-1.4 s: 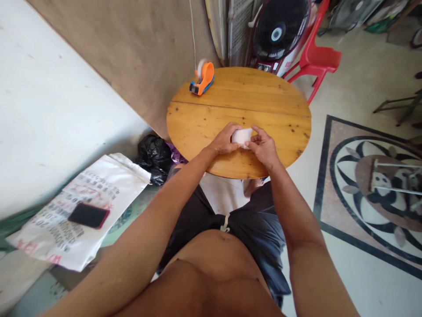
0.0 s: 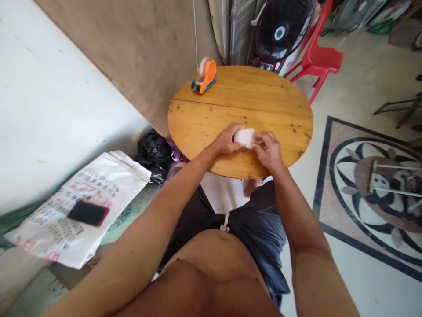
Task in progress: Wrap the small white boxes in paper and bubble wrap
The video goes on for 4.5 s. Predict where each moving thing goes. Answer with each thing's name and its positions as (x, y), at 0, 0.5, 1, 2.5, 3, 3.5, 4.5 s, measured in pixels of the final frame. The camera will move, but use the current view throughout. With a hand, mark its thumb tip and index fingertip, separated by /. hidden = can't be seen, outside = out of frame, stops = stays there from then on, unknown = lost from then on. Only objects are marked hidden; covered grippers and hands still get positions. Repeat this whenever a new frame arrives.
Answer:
left hand: (242, 146)/(245, 130) (246, 149)/(248, 127) (243, 136)/(245, 130) (247, 132)/(250, 131) (251, 129)/(249, 133) (249, 128)/(249, 133) (249, 136)/(249, 137)
right hand: (252, 144)/(252, 137) (251, 145)/(251, 139) (254, 139)/(253, 139) (258, 130)/(258, 132) (252, 130)/(255, 130) unknown

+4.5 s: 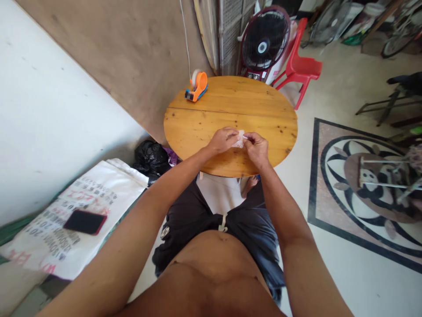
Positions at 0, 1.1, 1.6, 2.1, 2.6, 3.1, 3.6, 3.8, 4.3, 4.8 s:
pink bubble wrap: (239, 139) (240, 139) (236, 137) (233, 139) (232, 142) (232, 142) (232, 137) (231, 137) (236, 147) (238, 144)
left hand: (239, 137)/(239, 138) (236, 142)/(236, 142) (237, 146)/(234, 131) (234, 146)/(234, 132) (233, 144)/(232, 135) (232, 150)/(234, 136) (228, 136)/(231, 132) (225, 134)/(229, 130) (232, 152)/(235, 145) (234, 151)/(236, 147)
right hand: (245, 140)/(243, 136) (243, 140)/(245, 138) (235, 145)/(238, 132) (233, 147)/(233, 131) (235, 150)/(233, 136) (234, 149)/(232, 137) (242, 141)/(244, 127) (248, 138)/(249, 128) (240, 147)/(239, 139) (238, 150)/(238, 143)

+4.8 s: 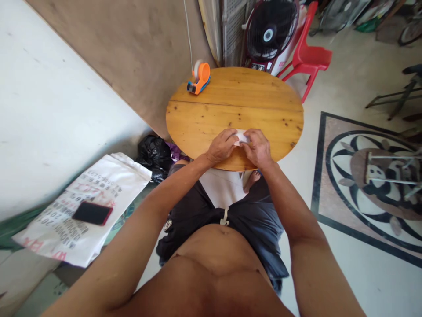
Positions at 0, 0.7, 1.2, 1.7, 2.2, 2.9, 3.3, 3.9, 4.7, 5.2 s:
pink bubble wrap: (241, 137) (237, 136) (236, 126) (236, 127) (236, 122) (231, 125) (232, 125) (231, 126) (233, 126) (238, 127)
left hand: (237, 145)/(239, 140) (234, 140)/(234, 129) (232, 120)/(227, 115) (229, 124)/(231, 118) (234, 128)/(231, 120) (217, 123)/(217, 121) (225, 127)/(227, 123) (219, 119)/(218, 118) (220, 120)/(216, 122) (230, 115)/(234, 109)
right hand: (241, 143)/(241, 136) (241, 134)/(239, 133) (241, 111)/(240, 107) unknown

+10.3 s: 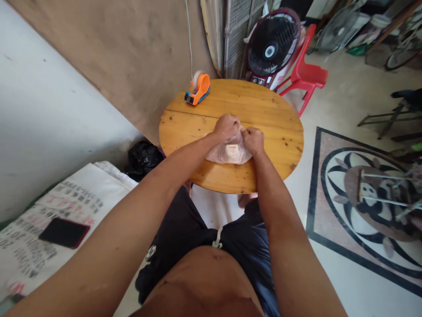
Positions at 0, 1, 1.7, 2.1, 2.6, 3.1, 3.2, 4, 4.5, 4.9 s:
right hand: (242, 130)/(246, 138) (244, 128)/(248, 137) (243, 129)/(247, 137) (245, 128)/(248, 137) (242, 130)/(241, 137) (241, 130)/(242, 136) (241, 130)/(242, 136) (244, 130)/(242, 132) stops

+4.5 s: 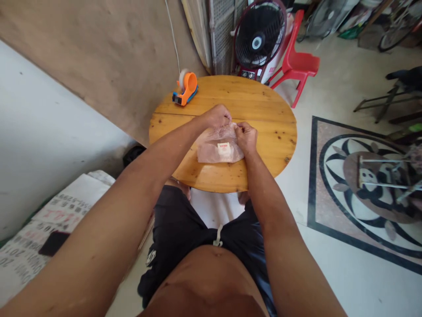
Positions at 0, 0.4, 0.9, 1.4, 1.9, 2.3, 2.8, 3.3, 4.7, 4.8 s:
left hand: (226, 122)/(229, 126) (228, 122)/(229, 124) (227, 122)/(229, 123) (230, 119)/(233, 123) (233, 128)/(233, 128) (227, 130)/(230, 132) (226, 127)/(227, 129) (231, 127)/(233, 127) (216, 118)/(222, 117) (216, 118)/(222, 117)
right hand: (235, 126)/(234, 127) (235, 127)/(233, 128) (235, 129)/(232, 130) (236, 127)/(233, 126) (234, 126)/(235, 129) (233, 129)/(233, 130) (234, 128)/(234, 132) (235, 128)/(233, 129) (223, 155)/(220, 144) (223, 157)/(219, 141)

